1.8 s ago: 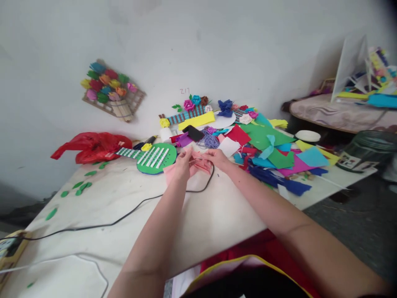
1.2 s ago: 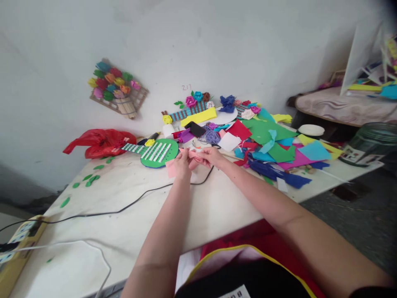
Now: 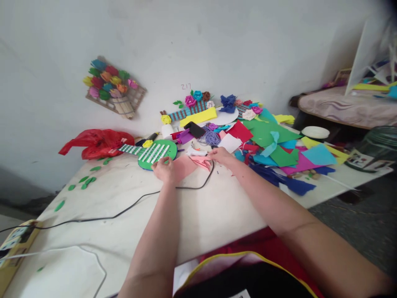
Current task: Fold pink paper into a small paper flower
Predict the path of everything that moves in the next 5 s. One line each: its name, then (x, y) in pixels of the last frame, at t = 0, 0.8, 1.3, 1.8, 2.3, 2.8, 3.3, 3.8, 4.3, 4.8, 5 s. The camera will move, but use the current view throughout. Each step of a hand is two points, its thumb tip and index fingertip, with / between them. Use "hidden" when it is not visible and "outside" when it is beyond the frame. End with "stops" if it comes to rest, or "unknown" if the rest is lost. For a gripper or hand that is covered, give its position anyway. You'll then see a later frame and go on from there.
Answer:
pink paper square: (183, 168) (183, 168) (183, 168) (179, 166) (183, 162) (185, 151) (185, 155) (186, 160) (187, 154) (188, 154) (187, 161)
left hand: (169, 160)/(169, 159) (162, 161)/(162, 156) (161, 163)/(158, 157) (161, 163)/(159, 158) (174, 155)/(172, 152) (168, 150)/(173, 150) (163, 152)/(178, 151) (179, 156)/(179, 154) (184, 156)/(184, 162) unknown
right hand: (208, 158)/(208, 158) (208, 152)/(208, 153) (188, 171)/(185, 171) (187, 170)/(184, 174) (191, 153)/(188, 154) (192, 150)/(193, 148) (193, 151)/(193, 149) (189, 156)/(190, 154) (194, 147)/(198, 152) (194, 148)/(197, 152) (192, 154)/(194, 156)

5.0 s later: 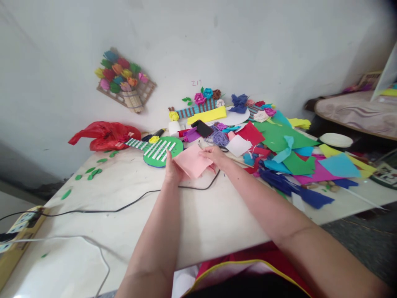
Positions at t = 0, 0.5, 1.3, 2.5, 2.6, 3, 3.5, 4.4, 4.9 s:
pink paper square: (193, 161) (201, 166) (202, 168) (201, 168) (201, 168) (203, 167) (203, 167) (199, 162) (199, 161)
left hand: (168, 151)/(186, 154) (193, 161)/(191, 165) (194, 161)/(194, 159) (191, 162)/(193, 158) (192, 161)/(193, 158) (195, 161)/(194, 154) (197, 162)/(196, 156) (191, 156)/(188, 163) (190, 156)/(186, 162)
right hand: (199, 153)/(201, 155) (201, 156)/(201, 156) (202, 158)/(199, 155) (205, 158)/(200, 158) (205, 158)/(200, 158) (205, 151)/(199, 152) (201, 154)/(209, 159) (202, 146)/(204, 152) (201, 154)/(197, 144)

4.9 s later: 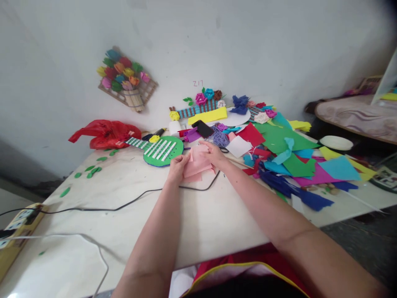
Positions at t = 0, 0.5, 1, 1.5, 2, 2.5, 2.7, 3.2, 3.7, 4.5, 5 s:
left hand: (190, 156)/(186, 162) (189, 155)/(188, 160) (193, 156)/(191, 162) (194, 156)/(192, 161) (194, 156)/(193, 161) (195, 155)/(194, 158) (194, 155)/(192, 160) (195, 155)/(194, 160) (195, 154)/(195, 158) (185, 150)/(194, 159) (197, 157)/(193, 163)
right hand: (201, 154)/(197, 145) (198, 156)/(195, 155) (195, 157)/(195, 159) (194, 159)/(194, 160) (195, 158)/(197, 160) (195, 156)/(196, 151) (198, 152)/(198, 144) (202, 151)/(201, 144) (198, 158)/(200, 143) (198, 159)/(200, 154) (199, 160)/(198, 153)

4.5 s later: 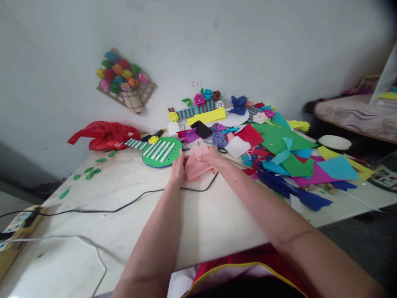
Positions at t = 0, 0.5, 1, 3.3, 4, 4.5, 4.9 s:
left hand: (184, 151)/(192, 160) (196, 158)/(192, 164) (194, 156)/(192, 162) (188, 155)/(187, 161) stops

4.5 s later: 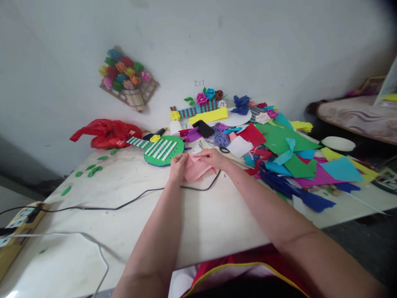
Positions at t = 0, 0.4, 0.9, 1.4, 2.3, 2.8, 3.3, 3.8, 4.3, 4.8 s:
pink paper square: (197, 167) (197, 167) (197, 168) (198, 168) (199, 167) (199, 168) (199, 169) (199, 169) (192, 159) (196, 155)
left hand: (189, 155)/(188, 159) (188, 155)/(187, 159) (191, 153)/(189, 159) (192, 154)/(191, 159) (195, 154)/(192, 161) (194, 154)/(192, 160) (195, 155)/(192, 161) (192, 154)/(191, 160) (180, 150)/(181, 159) (185, 151)/(183, 159)
right hand: (202, 159)/(193, 156) (200, 159)/(192, 158) (200, 159)/(192, 159) (197, 156)/(197, 160) (197, 156)/(199, 161) (197, 157)/(204, 161) (197, 156)/(204, 161) (197, 155)/(205, 160) (194, 156)/(198, 159) (200, 153)/(204, 157)

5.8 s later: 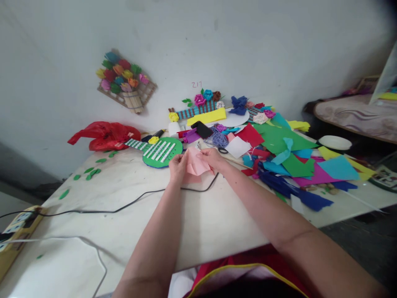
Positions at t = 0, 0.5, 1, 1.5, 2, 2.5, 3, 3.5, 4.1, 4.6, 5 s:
right hand: (196, 156)/(199, 159) (196, 154)/(199, 158) (197, 154)/(195, 154) (197, 156)/(193, 153) (199, 158)/(192, 156) (200, 158)/(192, 157) (198, 152)/(193, 154) (195, 157)/(197, 161) (196, 155)/(199, 160) (195, 156)/(201, 161) (201, 144)/(197, 155)

